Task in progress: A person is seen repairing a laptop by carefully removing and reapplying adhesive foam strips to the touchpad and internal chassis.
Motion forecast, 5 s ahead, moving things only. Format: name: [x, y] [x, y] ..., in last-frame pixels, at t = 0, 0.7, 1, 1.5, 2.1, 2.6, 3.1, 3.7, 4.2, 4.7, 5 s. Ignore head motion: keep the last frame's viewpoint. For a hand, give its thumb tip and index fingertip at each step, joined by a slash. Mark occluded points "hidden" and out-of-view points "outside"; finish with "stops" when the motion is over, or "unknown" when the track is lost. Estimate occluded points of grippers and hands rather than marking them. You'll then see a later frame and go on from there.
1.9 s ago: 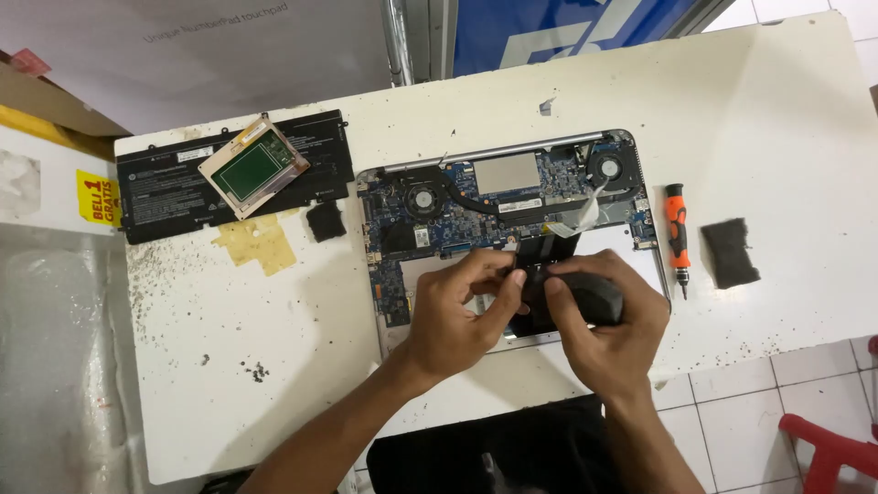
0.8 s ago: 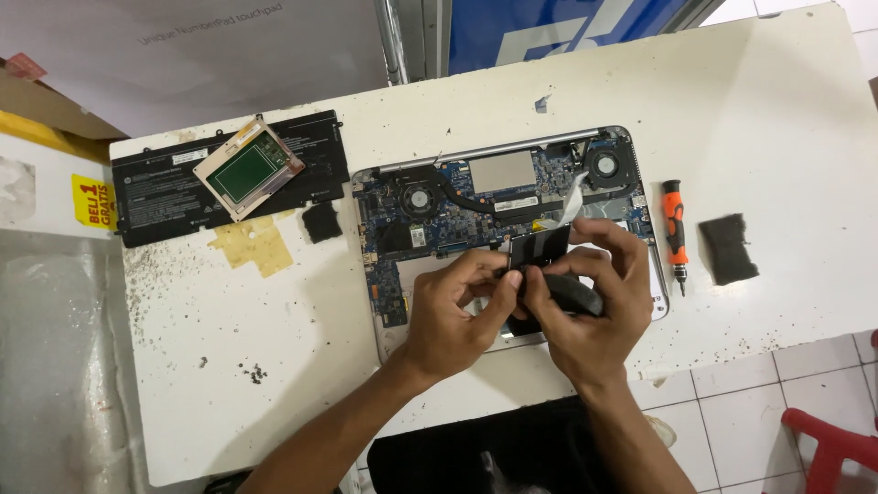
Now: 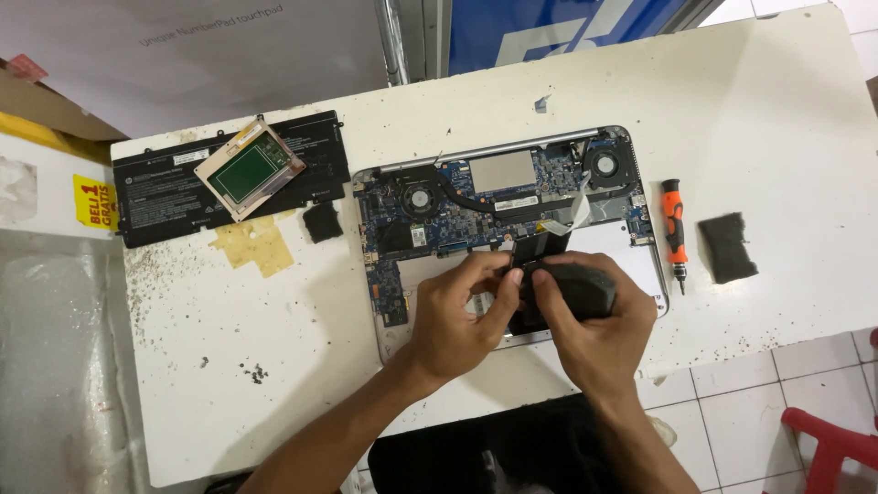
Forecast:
larger black foam pad: [579, 291] [580, 289] [578, 291] [579, 295] [565, 298] stops
left hand: [511, 273]/[516, 264] [518, 281]/[521, 273] [518, 280]/[521, 271] [524, 288]/[519, 273] stops

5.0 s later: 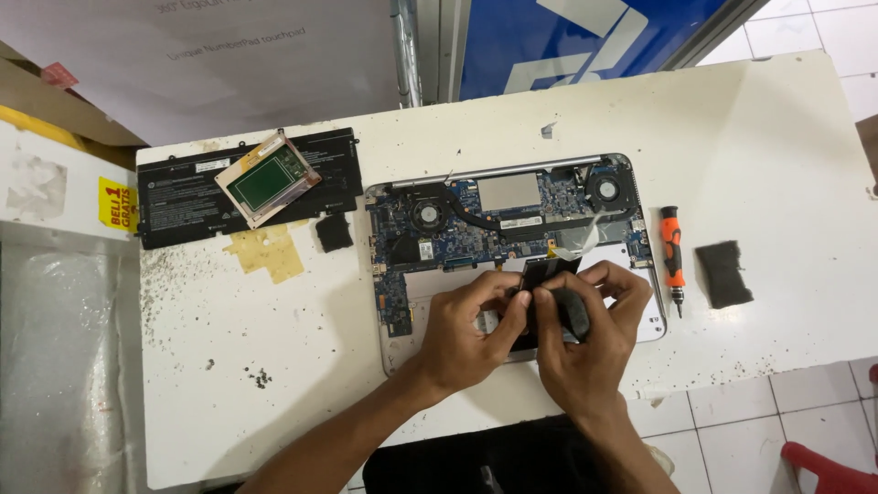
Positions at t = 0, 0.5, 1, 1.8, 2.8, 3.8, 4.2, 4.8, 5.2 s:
black touchpad module with white ribbon cable: [547, 281] [545, 278] [545, 277] [525, 265] [541, 276] [541, 278] [542, 283] [549, 286] [544, 281]
left hand: [528, 301]/[527, 290] [521, 298]/[521, 287] [521, 294]/[518, 284] [509, 282]/[514, 275] [522, 303]/[523, 296] [521, 296]/[513, 298] [523, 299]/[515, 294] [529, 305]/[523, 296] [525, 298]/[520, 292]
right hand: [546, 288]/[553, 279] [543, 292]/[550, 280] [541, 289]/[546, 281] [549, 288]/[555, 283] [535, 294]/[557, 267] [539, 292]/[567, 277] [537, 297]/[584, 274] [545, 302]/[550, 301] [540, 297]/[544, 293]

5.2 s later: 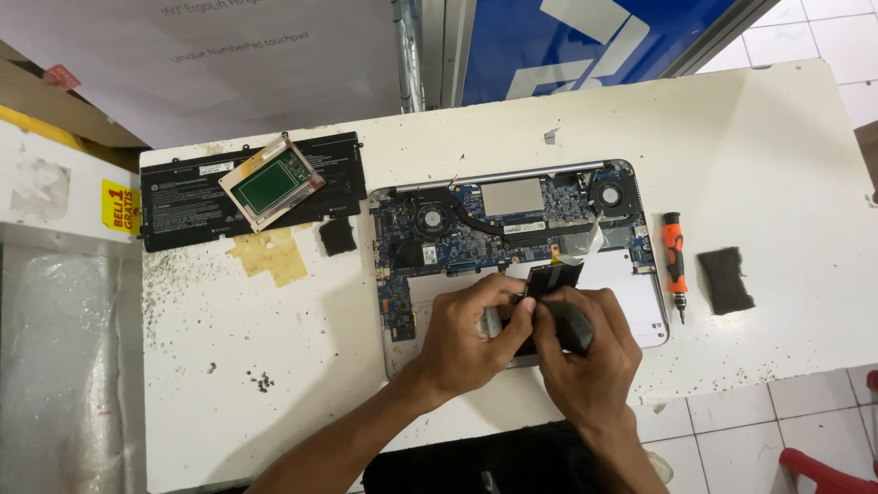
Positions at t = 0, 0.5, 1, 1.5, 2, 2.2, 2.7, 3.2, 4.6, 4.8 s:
black touchpad module with white ribbon cable: [551, 287] [551, 284] [555, 286] [556, 290] [547, 281] [540, 277] [532, 277] [544, 288] [550, 297] [539, 284]
larger black foam pad: [569, 327] [566, 326] [577, 325] [574, 327] [617, 313] [615, 305] [619, 296] stops
orange and black screwdriver: [674, 263] [674, 263] [674, 263] [674, 263] [674, 263] [674, 263] [676, 256] [722, 335] [665, 324] [711, 262]
left hand: [533, 303]/[527, 297] [532, 302]/[525, 297] [536, 306]/[528, 297] [537, 307]/[532, 298] [527, 295]/[523, 292] [522, 289]/[517, 290] [515, 285]/[507, 290] [527, 296]/[516, 305] [529, 303]/[513, 314] [520, 292]/[507, 303]
right hand: [547, 303]/[552, 298] [541, 309]/[545, 298] [554, 306]/[555, 299] [551, 310]/[556, 299] [589, 300]/[618, 289] [610, 293]/[639, 276] [669, 271]/[688, 274] [678, 332]/[694, 326] [634, 339]/[647, 310] [704, 258]/[692, 259]

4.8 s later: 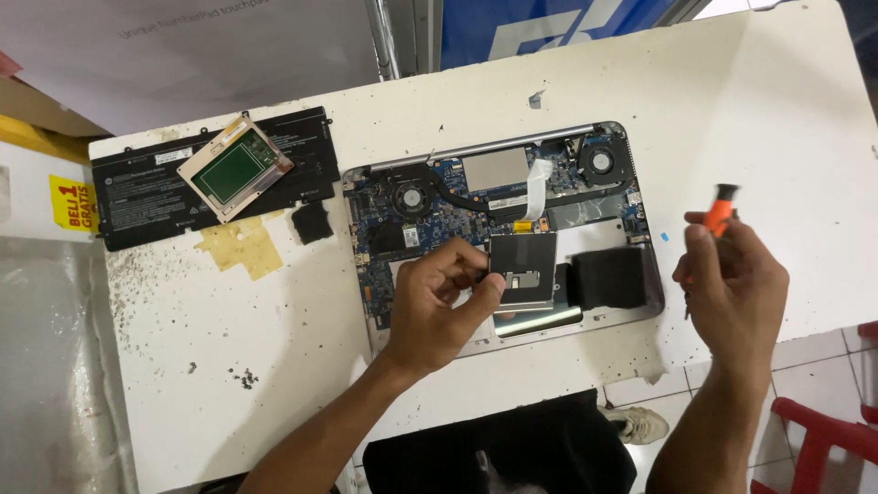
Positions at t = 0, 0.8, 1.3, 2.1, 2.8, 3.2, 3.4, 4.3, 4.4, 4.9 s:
black touchpad module with white ribbon cable: [523, 269] [526, 269] [521, 265] [528, 266] [534, 273] [530, 269] [531, 269] [539, 273] [540, 275] [544, 278]
smaller black foam pad: [727, 254] [727, 254] [731, 245] [554, 296] [554, 295] [562, 299] [559, 302] [559, 311] [563, 311] [570, 307]
orange and black screwdriver: [709, 236] [662, 234] [663, 245] stops
left hand: [503, 280]/[490, 291] [505, 279]/[493, 289] [500, 276]/[487, 287] [506, 288]/[489, 301] [509, 295]/[506, 295] [509, 288]/[496, 299] [512, 290]/[496, 298] [517, 298]/[511, 302] [515, 298]/[511, 306] [520, 301]/[518, 309]
right hand: [701, 229]/[688, 229] [650, 253]/[660, 241] [726, 248]/[732, 233] [528, 287]/[541, 275] [528, 275]/[550, 282] [551, 289]/[571, 286] [541, 289]/[556, 291] [533, 299]/[547, 288] [538, 297]/[553, 289] [540, 298]/[564, 298]

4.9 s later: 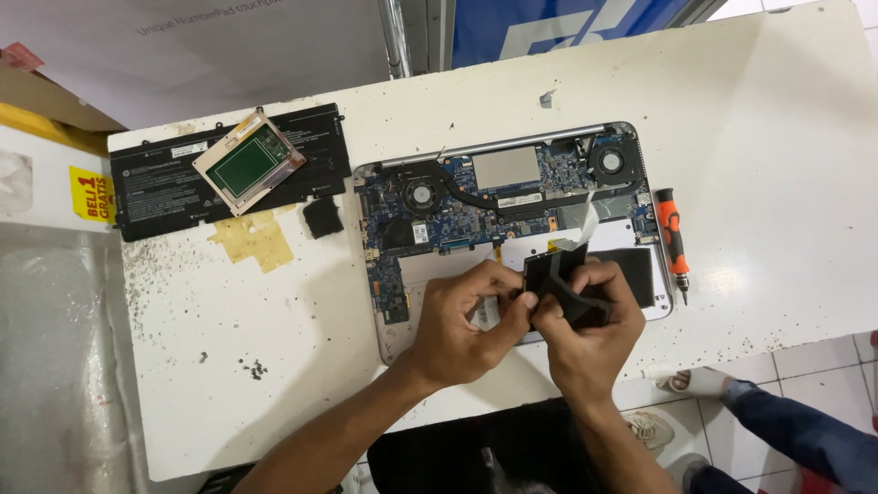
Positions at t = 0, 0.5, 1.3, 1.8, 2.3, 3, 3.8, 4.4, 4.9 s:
smaller black foam pad: [578, 299] [578, 299] [571, 296] [573, 300] [575, 299] [569, 302] [547, 307] [567, 301] [568, 297]
left hand: [528, 294]/[526, 302] [530, 294]/[528, 302] [524, 289]/[523, 292] [535, 299]/[525, 301] [534, 304]/[523, 308] [529, 299]/[516, 301] [523, 286]/[509, 293] [532, 303]/[521, 304] [523, 292]/[521, 295]
right hand: [547, 293]/[571, 293] [548, 293]/[574, 299] [546, 292]/[567, 295] [545, 299]/[571, 305] [550, 299]/[578, 316] [542, 297]/[580, 319] [547, 291]/[566, 306] [552, 298]/[578, 322] [549, 295]/[567, 308]

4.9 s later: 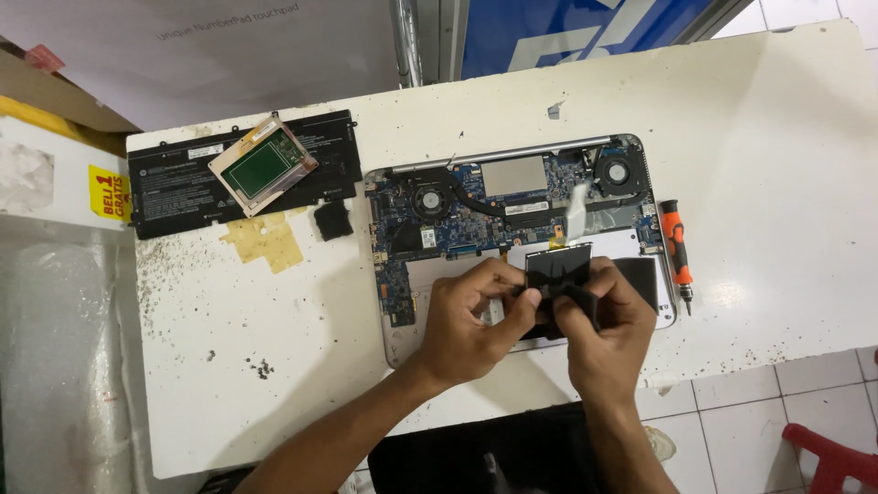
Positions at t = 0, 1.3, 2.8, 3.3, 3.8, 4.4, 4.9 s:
black touchpad module with white ribbon cable: [557, 272] [558, 281] [554, 286] [560, 286] [554, 301] [557, 314] [555, 305]
smaller black foam pad: [575, 302] [578, 318] [589, 327] [598, 329] [590, 327] [585, 337] [585, 333]
left hand: [532, 295]/[529, 299] [538, 297]/[525, 303] [532, 295]/[527, 307] [538, 295]/[529, 299] [539, 306]/[532, 311] [543, 320]/[536, 325] [540, 311]/[537, 317]
right hand: [556, 300]/[574, 313] [581, 301]/[555, 304] [566, 303]/[542, 307] [574, 319]/[559, 320] [569, 316]/[546, 317] [577, 327]/[554, 326] [586, 308]/[553, 319]

